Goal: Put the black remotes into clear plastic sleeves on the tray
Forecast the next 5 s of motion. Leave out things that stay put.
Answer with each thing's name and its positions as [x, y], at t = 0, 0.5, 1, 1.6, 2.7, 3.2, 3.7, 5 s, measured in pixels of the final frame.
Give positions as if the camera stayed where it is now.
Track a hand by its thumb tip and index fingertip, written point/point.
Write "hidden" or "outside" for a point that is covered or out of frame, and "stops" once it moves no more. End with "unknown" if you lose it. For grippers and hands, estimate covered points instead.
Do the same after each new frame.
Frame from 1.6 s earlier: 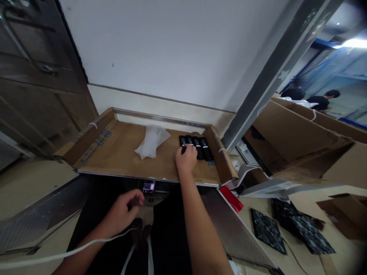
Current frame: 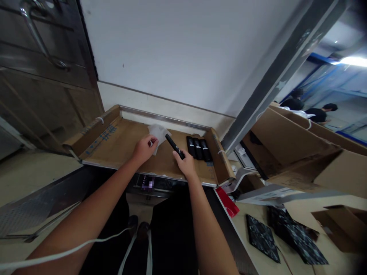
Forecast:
black remote control: [175, 147] [171, 150] [170, 151] [172, 151] [169, 147] [165, 149] [168, 146] [167, 139]
clear plastic sleeve: [157, 135] [156, 134] [155, 132] [153, 131] [162, 136] [166, 137] stops
left hand: [156, 142]/[156, 142] [159, 145]/[160, 142] [159, 142]/[160, 141] [160, 142]/[161, 141] [166, 151]/[169, 151] [162, 147]/[164, 146] [164, 148]/[165, 148] [165, 146]/[165, 145]
right hand: [174, 152]/[175, 153] [172, 156]/[173, 155] [172, 157]/[174, 155] [173, 157]/[176, 154] [168, 153]/[172, 148] [161, 160]/[167, 152] [163, 156]/[170, 153] [173, 144]/[172, 147]

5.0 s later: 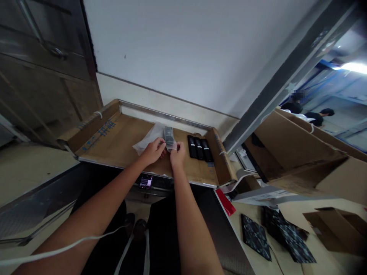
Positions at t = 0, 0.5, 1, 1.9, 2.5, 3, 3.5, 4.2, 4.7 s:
black remote control: [169, 137] [172, 131] [143, 106] [121, 132] stops
clear plastic sleeve: [169, 137] [172, 135] [131, 121] [114, 136] stops
left hand: [166, 145]/[166, 144] [171, 127]/[174, 132] [145, 116]/[143, 110] [148, 139]/[148, 137] [140, 156]/[149, 148] [147, 155]/[149, 150] [148, 161]/[151, 153] [146, 155]/[148, 153] [146, 154]/[147, 152]
right hand: [175, 143]/[174, 146] [176, 145]/[176, 148] [165, 147]/[169, 144] [170, 145]/[170, 145] [187, 151]/[190, 147] [186, 151]/[189, 143] stops

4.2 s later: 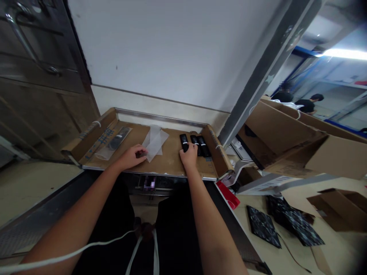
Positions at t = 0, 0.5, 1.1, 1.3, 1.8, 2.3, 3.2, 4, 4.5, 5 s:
black remote control: [185, 144] [184, 145] [187, 140] [187, 140] [185, 139] [185, 139] [186, 139] [186, 138] [169, 147] [166, 149]
clear plastic sleeve: [155, 145] [154, 144] [155, 140] [155, 140] [154, 140] [132, 140] [135, 136] [136, 129] [141, 132] [143, 133]
left hand: [146, 157]/[148, 154] [146, 156]/[147, 154] [143, 150]/[143, 148] [143, 150]/[144, 149] [143, 150]/[143, 149] [119, 145]/[120, 139] [121, 131]/[125, 125] [150, 147]/[152, 147] [151, 143]/[150, 142] [151, 147]/[155, 144]
right hand: [183, 150]/[186, 143] [182, 151]/[187, 143] [183, 148]/[188, 143] [182, 147]/[187, 144] [182, 146]/[182, 146] [182, 146]/[182, 147] [182, 146]/[182, 146] [184, 144]/[182, 146] [169, 152]/[169, 146] [167, 154]/[169, 147]

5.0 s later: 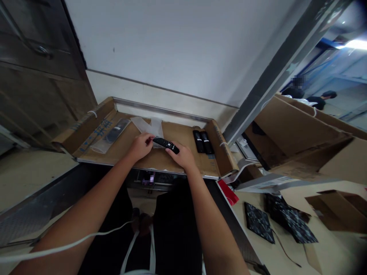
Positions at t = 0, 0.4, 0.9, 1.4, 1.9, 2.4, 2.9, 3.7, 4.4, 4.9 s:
black remote control: [166, 144] [165, 144] [162, 142] [161, 141] [162, 139] [162, 140] [165, 140] [168, 140] [178, 141] [175, 145]
clear plastic sleeve: [143, 127] [140, 127] [134, 127] [137, 127] [144, 124] [144, 125] [151, 123] [159, 128] [175, 131] [178, 135]
left hand: [151, 141]/[155, 138] [153, 141]/[157, 139] [150, 137]/[153, 136] [153, 140]/[157, 140] [160, 142]/[164, 143] [161, 143]/[164, 144] [161, 143]/[164, 145] [165, 146]/[168, 146] [174, 146]/[176, 146] [170, 144]/[172, 143]
right hand: [168, 150]/[170, 143] [167, 150]/[171, 140] [166, 150]/[165, 138] [164, 150]/[165, 137] [165, 149]/[167, 136] [166, 150]/[167, 139] [164, 152]/[169, 138] [167, 149]/[175, 145] [180, 146]/[183, 145] [174, 146]/[180, 148]

